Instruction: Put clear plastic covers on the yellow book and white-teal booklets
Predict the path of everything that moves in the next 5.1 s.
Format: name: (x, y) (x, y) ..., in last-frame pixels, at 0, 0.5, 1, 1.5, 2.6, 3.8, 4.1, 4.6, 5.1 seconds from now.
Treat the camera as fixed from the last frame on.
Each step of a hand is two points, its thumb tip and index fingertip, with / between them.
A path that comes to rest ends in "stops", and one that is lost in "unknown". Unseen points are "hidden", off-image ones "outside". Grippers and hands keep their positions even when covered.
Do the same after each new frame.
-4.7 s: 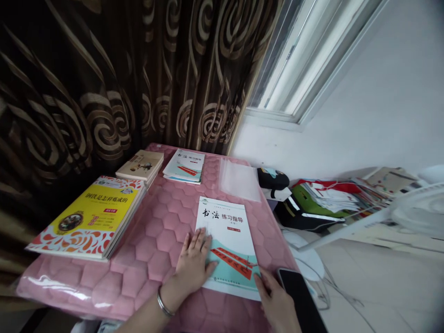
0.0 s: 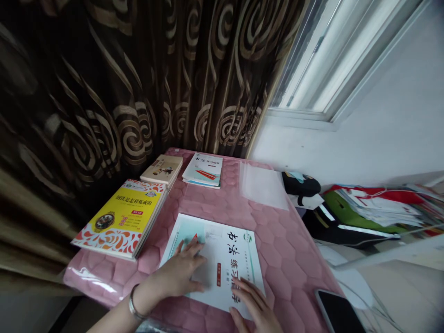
white-teal calligraphy booklet: (214, 261) (213, 260) (211, 260) (210, 266) (208, 268) (206, 264) stops
clear plastic book cover: (219, 207) (217, 207) (216, 208) (213, 208) (213, 208) (213, 209) (212, 207) (210, 211) (212, 213)
left hand: (202, 296)/(209, 264) (187, 303)/(203, 267) (189, 296)/(199, 274) (174, 237)/(171, 239) (177, 228)/(176, 234) (183, 210)/(184, 208) (179, 213)/(182, 203) (180, 218)/(182, 203) (184, 217)/(184, 205)
right hand: (233, 307)/(227, 292) (236, 313)/(226, 290) (234, 306)/(225, 296) (246, 260)/(243, 268) (220, 248)/(217, 239) (194, 238)/(192, 223) (194, 234)/(192, 219) (185, 241)/(184, 225) (184, 236)/(183, 222)

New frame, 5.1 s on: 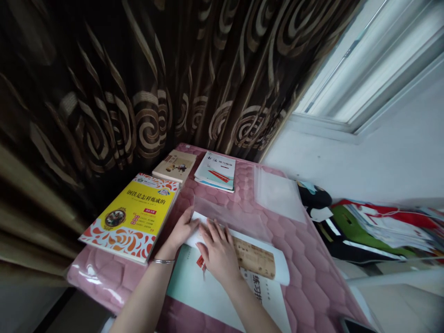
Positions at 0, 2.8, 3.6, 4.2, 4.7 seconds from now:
white-teal calligraphy booklet: (225, 276) (230, 267) (229, 263) (230, 267) (231, 267)
clear plastic book cover: (232, 219) (235, 200) (234, 199) (238, 200) (243, 202)
left hand: (198, 220)/(197, 206) (197, 211)/(193, 214) (200, 211)/(195, 214) (203, 213)/(196, 215) (203, 213)/(198, 213)
right hand: (199, 242)/(198, 226) (273, 228)/(272, 233) (272, 228)/(274, 240) (278, 228)/(277, 236) unknown

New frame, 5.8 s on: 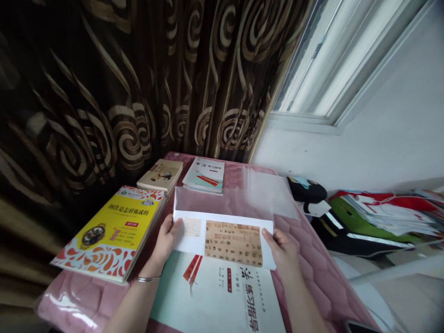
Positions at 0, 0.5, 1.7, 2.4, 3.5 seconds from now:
right hand: (262, 230)/(262, 236) (263, 235)/(261, 240) (265, 240)/(264, 244) stops

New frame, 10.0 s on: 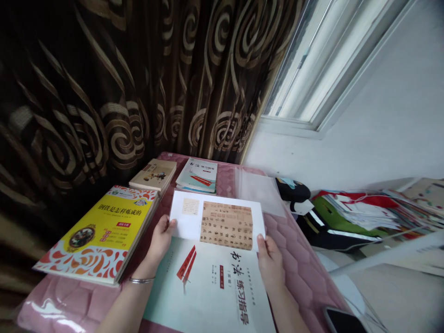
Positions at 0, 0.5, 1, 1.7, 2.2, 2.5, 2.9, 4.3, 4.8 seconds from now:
white-teal calligraphy booklet: (212, 264) (211, 264) (211, 263) (211, 263) (211, 263) (210, 264) (210, 263) (212, 273) (208, 272)
clear plastic book cover: (218, 204) (218, 205) (218, 205) (218, 206) (218, 207) (218, 207) (218, 205) (212, 212) (213, 210)
left hand: (177, 220)/(170, 228) (176, 219)/(173, 226) (177, 220)/(173, 226) (177, 220)/(174, 225) (178, 220)/(170, 227) (177, 220)/(170, 227) (177, 219)/(171, 224) (195, 270)/(198, 260) (177, 223)/(171, 218)
right hand: (258, 233)/(257, 247) (257, 234)/(257, 245) (258, 235)/(256, 244) (259, 235)/(256, 244) (259, 235)/(256, 245) (258, 234)/(255, 243) (257, 229)/(254, 234) (248, 223)/(248, 224) (249, 222)/(249, 224)

